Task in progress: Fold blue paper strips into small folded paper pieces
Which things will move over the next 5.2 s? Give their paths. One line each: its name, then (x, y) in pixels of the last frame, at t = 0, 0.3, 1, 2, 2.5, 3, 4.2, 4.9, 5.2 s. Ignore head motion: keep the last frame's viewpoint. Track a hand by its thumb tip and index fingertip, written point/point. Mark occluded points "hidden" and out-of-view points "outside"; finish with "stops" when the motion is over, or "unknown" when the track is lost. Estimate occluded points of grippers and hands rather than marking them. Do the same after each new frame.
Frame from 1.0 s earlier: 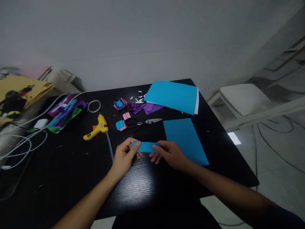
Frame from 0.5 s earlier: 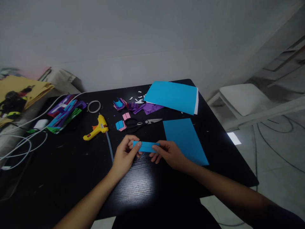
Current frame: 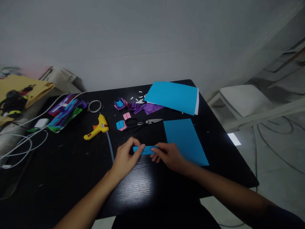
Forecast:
left hand: (143, 145)/(140, 148) (141, 144)/(137, 153) (137, 142)/(132, 154) (141, 140)/(139, 146) (141, 141)/(138, 146) (141, 141)/(138, 146) (142, 140)/(140, 149) (143, 143)/(142, 151) (144, 145)/(142, 152)

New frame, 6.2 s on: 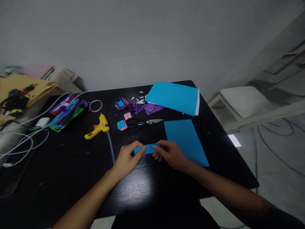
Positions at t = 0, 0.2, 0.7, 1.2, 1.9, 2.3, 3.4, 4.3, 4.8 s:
folded blue paper strip: (148, 149) (148, 146) (148, 145) (147, 145) (147, 145) (147, 145) (147, 145) (155, 160) (157, 162)
left hand: (146, 147)/(144, 153) (143, 144)/(141, 150) (141, 142)/(139, 148) (139, 142)/(139, 147) (139, 142)/(137, 145) (139, 142)/(137, 145) (139, 141)/(137, 146) (147, 150)/(146, 155) (148, 151)/(147, 156)
right hand: (152, 146)/(154, 153) (153, 144)/(154, 151) (155, 142)/(155, 150) (154, 142)/(154, 150) (155, 142)/(155, 149) (155, 142)/(155, 149) (154, 143)/(155, 151) (149, 156)/(153, 163) (151, 153)/(152, 158)

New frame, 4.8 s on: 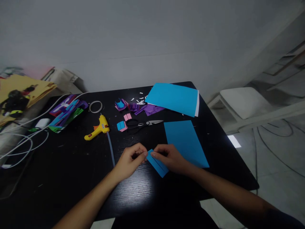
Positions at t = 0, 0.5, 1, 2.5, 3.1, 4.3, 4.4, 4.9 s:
folded blue paper strip: (157, 163) (157, 169) (154, 165) (154, 157) (154, 158) (154, 157) (154, 158) (155, 160)
left hand: (147, 152)/(147, 157) (148, 155)/(147, 160) (147, 152)/(146, 157) (145, 149)/(145, 144) (146, 149)/(145, 144) (145, 149)/(146, 145) (145, 149)/(146, 146) (147, 149)/(147, 148)
right hand: (151, 154)/(152, 159) (150, 156)/(152, 160) (150, 155)/(151, 156) (152, 153)/(148, 147) (151, 152)/(148, 147) (152, 152)/(150, 149) stops

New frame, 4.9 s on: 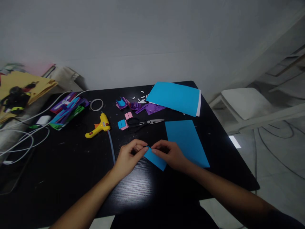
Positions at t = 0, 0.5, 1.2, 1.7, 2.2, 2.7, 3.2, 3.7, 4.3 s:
left hand: (147, 148)/(147, 146) (149, 150)/(149, 150) (148, 150)/(150, 150) (149, 150)/(150, 149) (149, 151)/(149, 154) stops

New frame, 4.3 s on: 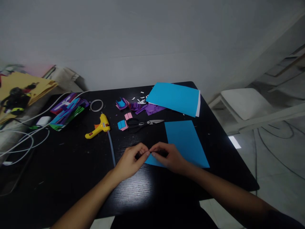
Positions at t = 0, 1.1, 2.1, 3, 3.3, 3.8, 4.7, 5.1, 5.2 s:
folded blue paper strip: (155, 161) (154, 161) (154, 160) (154, 162) (156, 172) (159, 169) (154, 155) (152, 151) (152, 151)
left hand: (149, 152)/(148, 155) (148, 152)/(147, 155) (149, 154)/(148, 157) (149, 154)/(149, 158) (151, 155)/(150, 160) (156, 182)/(156, 162) (150, 159)/(150, 159) (146, 155)/(148, 157) (146, 155)/(148, 157)
right hand: (153, 154)/(149, 153) (151, 154)/(150, 156) (152, 154)/(151, 156) (152, 154)/(151, 156) (153, 154)/(152, 155) (158, 141)/(157, 141) (156, 142)/(157, 140) (163, 134)/(156, 141) (165, 132)/(156, 140)

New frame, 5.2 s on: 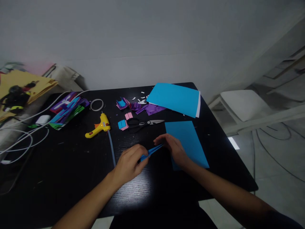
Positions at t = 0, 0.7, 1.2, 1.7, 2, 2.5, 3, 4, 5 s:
folded blue paper strip: (152, 151) (152, 151) (149, 146) stops
left hand: (146, 155)/(148, 157) (145, 155)/(148, 157) (143, 149)/(143, 147) (143, 147)/(144, 143) (143, 147)/(143, 143) (143, 147)/(143, 143) (143, 147)/(142, 143) (143, 147)/(141, 143) (145, 146)/(144, 151)
right hand: (165, 133)/(156, 140) (158, 142)/(154, 145) (158, 140)/(157, 141) (159, 138)/(158, 141) (160, 138)/(158, 141) (159, 140)/(159, 141) (160, 139)/(159, 141) stops

